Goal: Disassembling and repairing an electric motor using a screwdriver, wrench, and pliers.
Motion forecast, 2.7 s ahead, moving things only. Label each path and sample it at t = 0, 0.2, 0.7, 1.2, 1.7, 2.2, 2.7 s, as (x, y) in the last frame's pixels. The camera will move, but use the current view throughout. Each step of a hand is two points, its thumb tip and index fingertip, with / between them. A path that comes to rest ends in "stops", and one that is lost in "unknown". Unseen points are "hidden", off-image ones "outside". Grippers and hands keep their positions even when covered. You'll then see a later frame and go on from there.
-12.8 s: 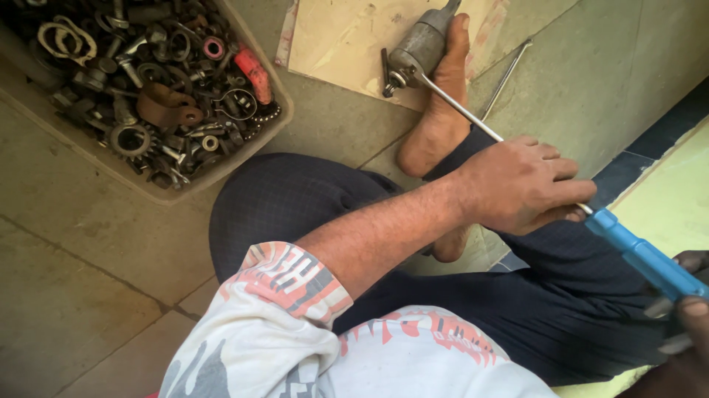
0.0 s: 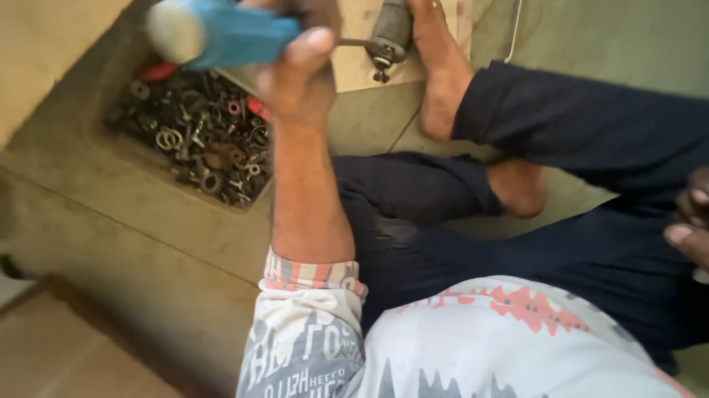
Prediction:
long blue-handled screwdriver: (282, 39) (306, 53) (331, 66) (334, 68) (333, 74) (326, 72) (327, 75)
pliers with pale handles: hidden (644, 200) (600, 179) (598, 186) (597, 188) (594, 191) (587, 192)
left hand: (324, 39)/(311, 24) (330, 55)/(319, 52) (358, 78)/(335, 71) (360, 80)/(332, 75) (361, 90)/(332, 83) stops

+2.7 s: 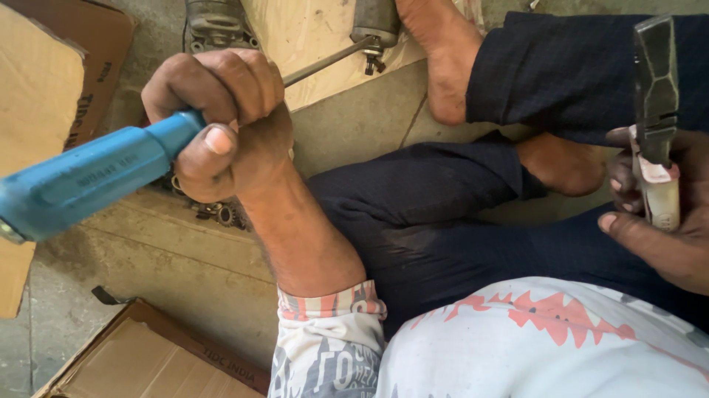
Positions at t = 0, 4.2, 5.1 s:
long blue-handled screwdriver: (197, 121) (270, 224) (346, 190)
pliers with pale handles: (656, 138) outside outside
left hand: (226, 133)/(218, 120) (338, 258)/(297, 203) (414, 215)/(361, 159)
right hand: (614, 217)/(622, 144) (692, 169)/(695, 121) (509, 370)/(536, 310)

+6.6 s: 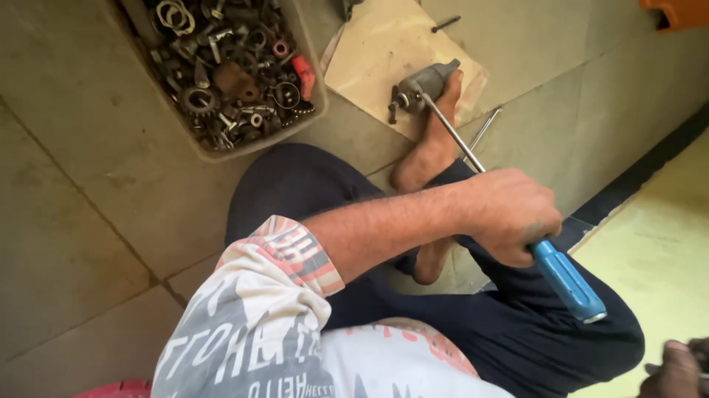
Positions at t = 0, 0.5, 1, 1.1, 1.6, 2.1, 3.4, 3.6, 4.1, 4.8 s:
long blue-handled screwdriver: (521, 221) (521, 221) (520, 218) (521, 218) (521, 217) (522, 216) (513, 216) stops
pliers with pale handles: (698, 359) (682, 361) (681, 356) (682, 356) (684, 354) (686, 353) (644, 335) (601, 306) (661, 313) (674, 320)
left hand: (526, 255)/(524, 241) (524, 254)/(523, 242) (526, 252)/(525, 237) (527, 252)/(525, 237) (527, 250)/(525, 237) (527, 249)/(525, 236) (515, 249)/(514, 237) (507, 244)/(508, 231) (509, 249)/(510, 237) (509, 250)/(508, 237)
right hand: (652, 350)/(676, 345) (637, 334)/(669, 332) (632, 333)/(661, 333) (630, 333)/(663, 334) (632, 329)/(667, 326) (631, 328)/(667, 329) (585, 314)/(644, 311) (558, 298)/(621, 289) (589, 309)/(644, 306) (587, 313)/(657, 304)

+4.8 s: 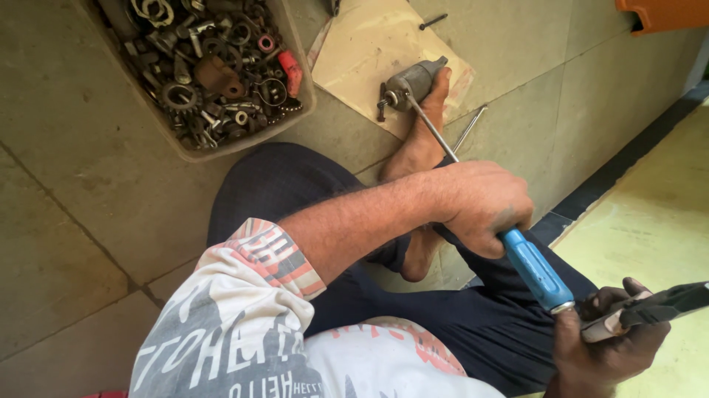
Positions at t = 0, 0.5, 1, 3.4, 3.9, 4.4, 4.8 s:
long blue-handled screwdriver: (495, 212) (495, 213) (489, 212) (484, 229) (479, 227) (483, 241) (493, 233)
pliers with pale handles: (648, 311) (649, 313) (565, 311) hidden (482, 333) (553, 339) (551, 369)
left hand: (494, 246)/(493, 233) (493, 246)/(493, 233) (485, 244)/(485, 230) (476, 227)/(487, 210) (483, 226)/(475, 209) (492, 227)/(468, 214) (496, 219)/(474, 210)
right hand: (567, 304)/(632, 296) (571, 307)/(639, 293) (528, 299)/(591, 295) unknown

